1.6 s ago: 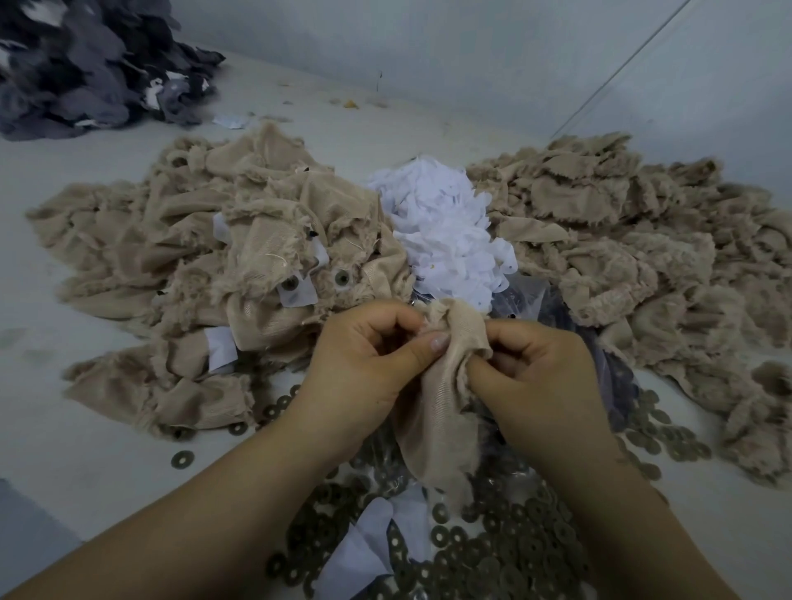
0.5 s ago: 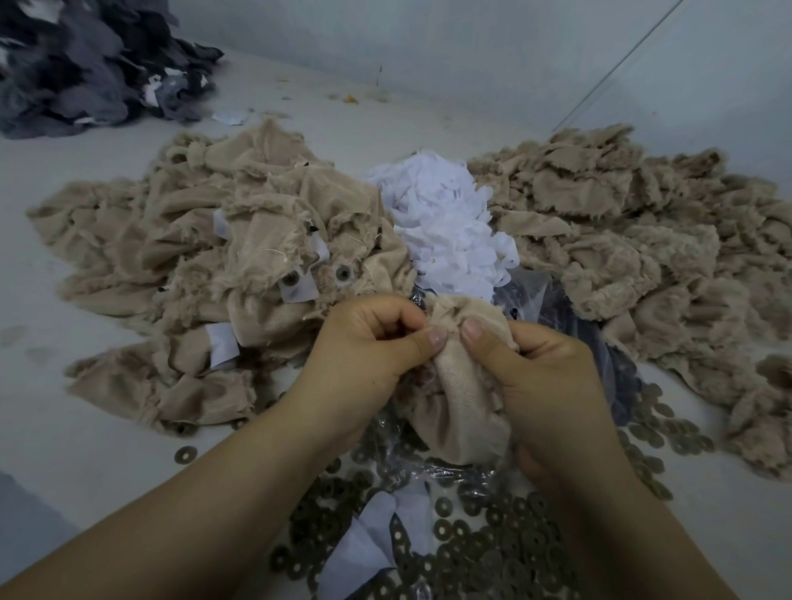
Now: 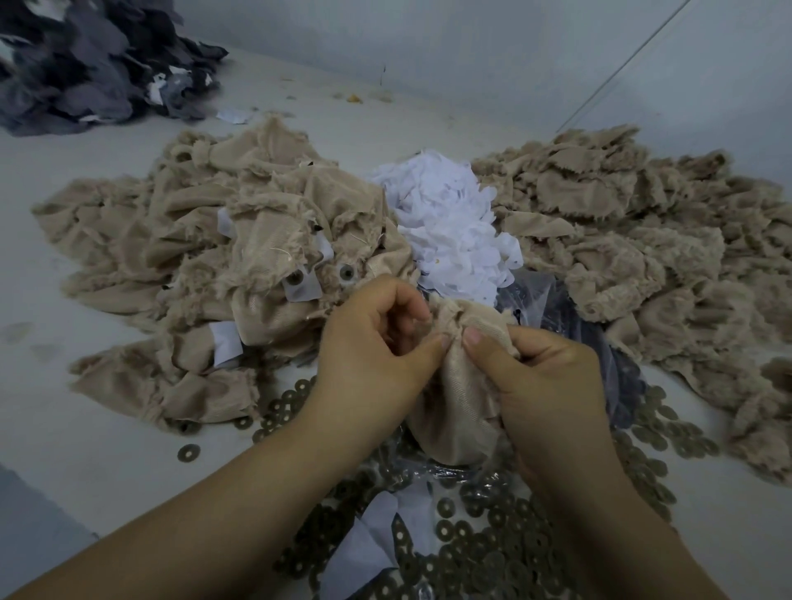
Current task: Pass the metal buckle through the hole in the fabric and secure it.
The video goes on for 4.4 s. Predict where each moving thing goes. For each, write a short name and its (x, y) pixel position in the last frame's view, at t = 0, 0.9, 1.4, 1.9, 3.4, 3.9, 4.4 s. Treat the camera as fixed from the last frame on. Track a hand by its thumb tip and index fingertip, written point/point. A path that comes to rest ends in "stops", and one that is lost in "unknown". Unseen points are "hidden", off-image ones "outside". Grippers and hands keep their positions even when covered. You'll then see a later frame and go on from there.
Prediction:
beige fabric piece: (460, 388) (457, 398) (462, 391) (452, 396) (455, 391) (441, 387) (449, 387)
left hand: (445, 338)/(437, 326) (454, 346)/(456, 333) (452, 343)/(450, 319) (446, 319)/(444, 338) (453, 325)/(447, 341) (429, 318)/(426, 335) (440, 322)/(431, 342)
right hand: (467, 327)/(458, 335) (463, 337)/(455, 337) (474, 328)/(455, 328) (452, 329)/(411, 328) (456, 333)/(409, 332) (440, 345)/(421, 319) (456, 345)/(445, 318)

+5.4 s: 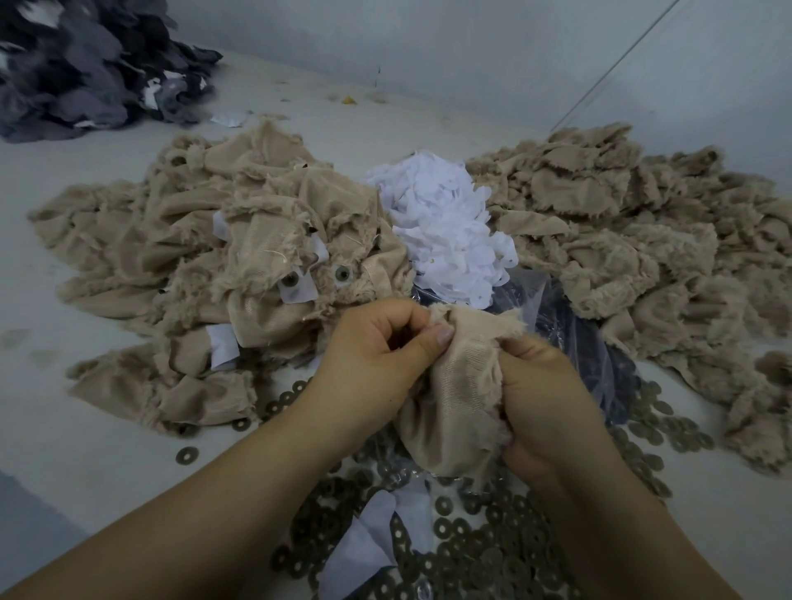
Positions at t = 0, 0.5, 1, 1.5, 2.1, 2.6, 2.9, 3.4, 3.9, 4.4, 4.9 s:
beige fabric piece: (458, 391) (456, 396) (454, 393) (450, 391) (430, 397) (432, 399) (431, 396) (479, 369) (473, 369) (465, 373) (468, 402)
small black stud: hidden hidden (448, 341) (474, 327) (443, 347) (441, 349) (446, 345) (506, 316) (502, 316) (491, 324) hidden
left hand: (445, 326)/(433, 352) (450, 337)/(430, 360) (435, 334)/(431, 325) (387, 374)/(378, 378) (325, 391)/(351, 400) (395, 365)/(394, 373) (378, 368)/(387, 367) (557, 506)/(551, 487) (534, 487)/(533, 481) (529, 492)/(542, 490) (452, 322)/(457, 324)
right hand: (451, 356)/(442, 347) (460, 335)/(442, 334) (452, 338)/(484, 291) (474, 327)/(474, 309) (442, 345)/(441, 326) (443, 345)/(443, 335) (447, 341)/(449, 334) (507, 310)/(510, 298) (503, 312)/(506, 299) (491, 319)/(497, 304) (464, 335)/(462, 318)

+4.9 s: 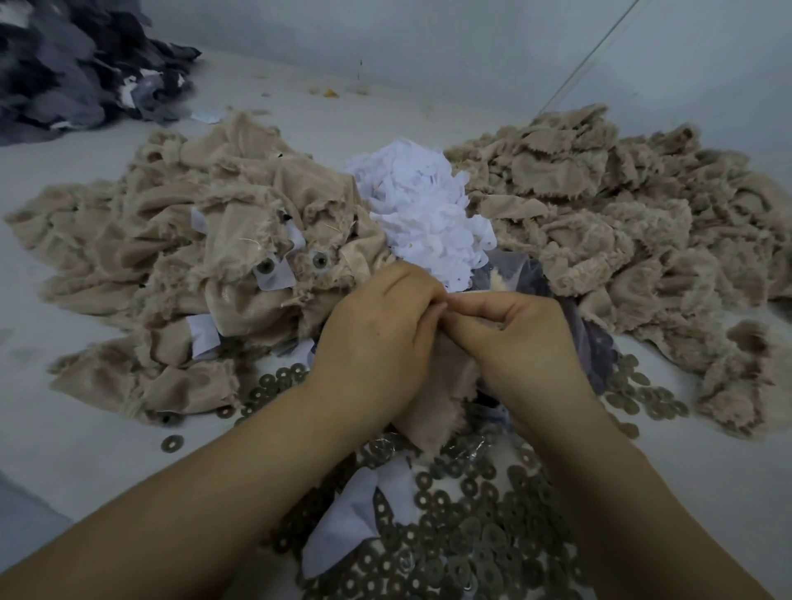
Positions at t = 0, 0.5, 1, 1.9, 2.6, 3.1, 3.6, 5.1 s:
beige fabric piece: (443, 377) (435, 376) (435, 380) (434, 380) (430, 354) (433, 348) (372, 302) (424, 341)
left hand: (426, 301)/(431, 302) (439, 323)/(443, 290) (440, 323)/(436, 312) (444, 327)/(442, 303) (418, 286)/(417, 313) (433, 310)/(428, 316) (350, 258)/(349, 267) (424, 304)/(417, 303)
right hand: (438, 313)/(434, 295) (441, 309)/(438, 296) (443, 313)/(430, 307) (441, 314)/(419, 301) (432, 314)/(458, 270) (440, 289)/(448, 286) (461, 325)/(452, 338) (427, 332)/(416, 307)

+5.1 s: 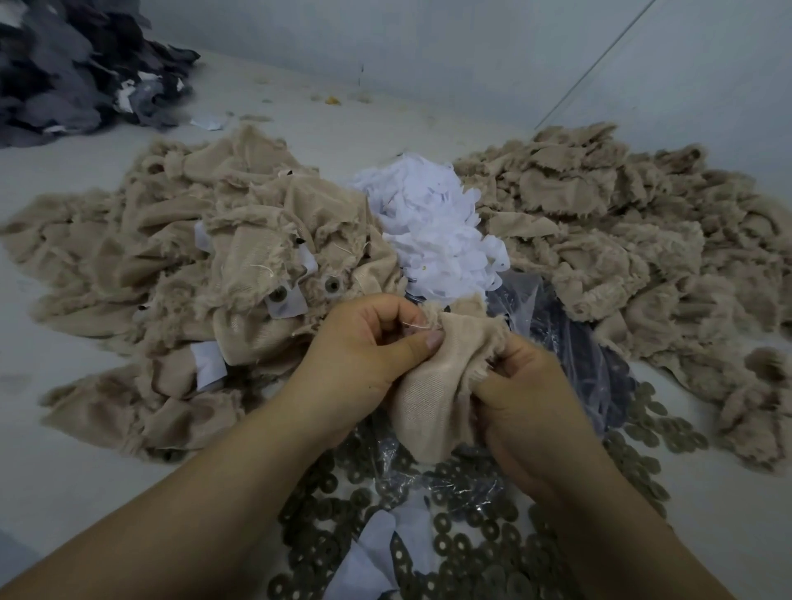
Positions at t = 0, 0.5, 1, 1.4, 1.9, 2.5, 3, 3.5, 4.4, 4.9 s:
beige fabric piece: (445, 377) (453, 375) (458, 381) (450, 386) (455, 385) (459, 386) (441, 403) (438, 393) (422, 342) (428, 340)
white fabric strip: hidden hidden hidden hidden hidden hidden hidden hidden (469, 260) (412, 264)
small black stud: hidden hidden hidden hidden hidden (456, 345) (457, 355) (459, 352) (443, 311) (436, 294)
left hand: (448, 339)/(441, 340) (452, 337)/(451, 335) (451, 338)/(445, 339) (454, 348)/(449, 349) (443, 324)/(441, 346) (438, 331)/(433, 353) (435, 348)/(452, 353) (417, 266)/(429, 262) (455, 250)/(460, 249) (404, 213)/(410, 236)
right hand: (446, 364)/(437, 339) (459, 357)/(442, 344) (462, 352)/(450, 353) (465, 352)/(447, 339) (462, 341)/(486, 298) (462, 341)/(479, 300) (458, 353)/(449, 331) (459, 349)/(448, 333) (426, 269)/(425, 282) (441, 285)/(435, 259)

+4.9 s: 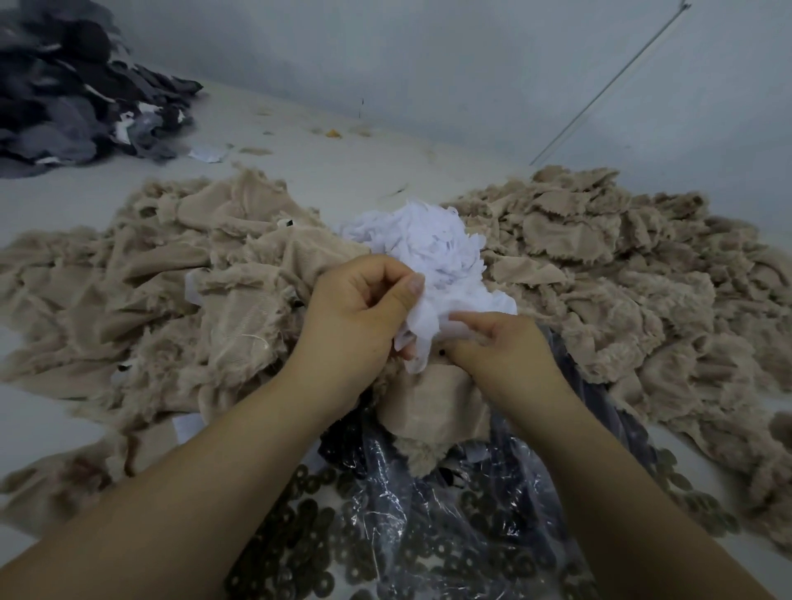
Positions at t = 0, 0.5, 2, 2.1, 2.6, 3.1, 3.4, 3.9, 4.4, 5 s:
beige fabric piece: (433, 403) (445, 482) (461, 493) (445, 491) (438, 474) (451, 475) (449, 476) (451, 478) (454, 475) (470, 501)
white fabric strip: (421, 332) (447, 385) (468, 435) (460, 441) (451, 436) (448, 415) (438, 416) (441, 408) (444, 414) (530, 432)
small black stud: (442, 353) (444, 454) (453, 434) hidden hidden hidden hidden hidden hidden hidden
left hand: (413, 277)/(418, 301) (440, 341)/(442, 368) (442, 468)/(417, 506) (448, 415)/(412, 442) (422, 387)/(428, 400) (444, 382)/(449, 400) (421, 374)/(445, 365) (421, 409)/(457, 382) (449, 354)/(449, 364) (489, 392)/(481, 401)
right hand: (448, 344)/(441, 314) (445, 437)/(438, 407) (456, 425)/(449, 426) (449, 426)/(447, 431) (461, 430)/(436, 411) (462, 413)/(458, 385) (462, 419)/(455, 380) (466, 417)/(459, 388) (465, 412)/(459, 389) (463, 409)/(464, 452)

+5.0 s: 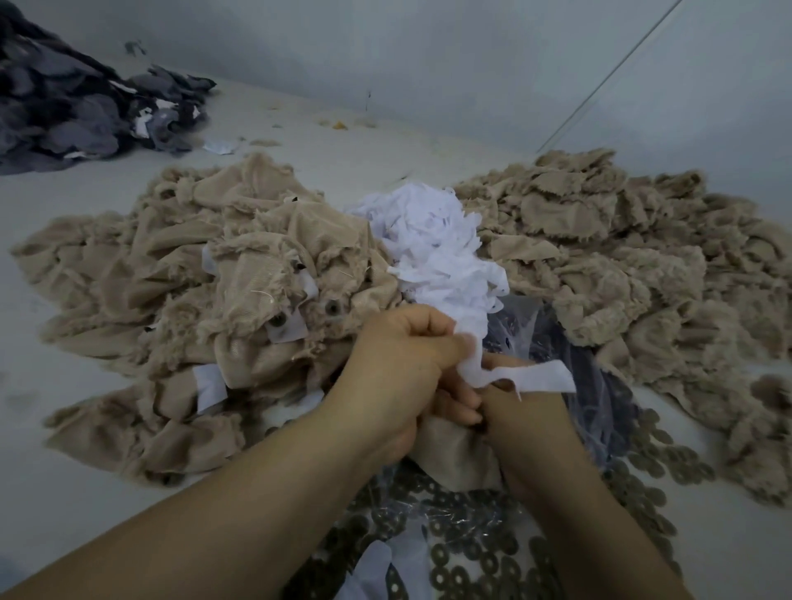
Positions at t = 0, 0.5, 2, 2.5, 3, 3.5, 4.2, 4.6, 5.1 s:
beige fabric piece: (455, 439) (456, 434) (449, 430) (450, 427) (432, 420) (428, 423) (445, 441) stops
white fabric strip: (507, 374) (486, 378) (476, 394) (477, 396) (472, 398) (467, 400) (466, 397) (466, 396) (463, 390)
left hand: (471, 341)/(464, 348) (447, 361)/(444, 370) (438, 352)/(441, 374) (431, 362)/(422, 384) (377, 437)/(362, 427) (335, 449)/(335, 445) (435, 372)/(436, 378) (436, 382)/(437, 370) (442, 387)/(439, 396)
right hand: (452, 361)/(450, 396) (445, 381)/(440, 361) (446, 352)/(440, 393) (456, 373)/(441, 360) (451, 365)/(444, 353) (440, 366)/(440, 359) (433, 375)/(430, 364) stops

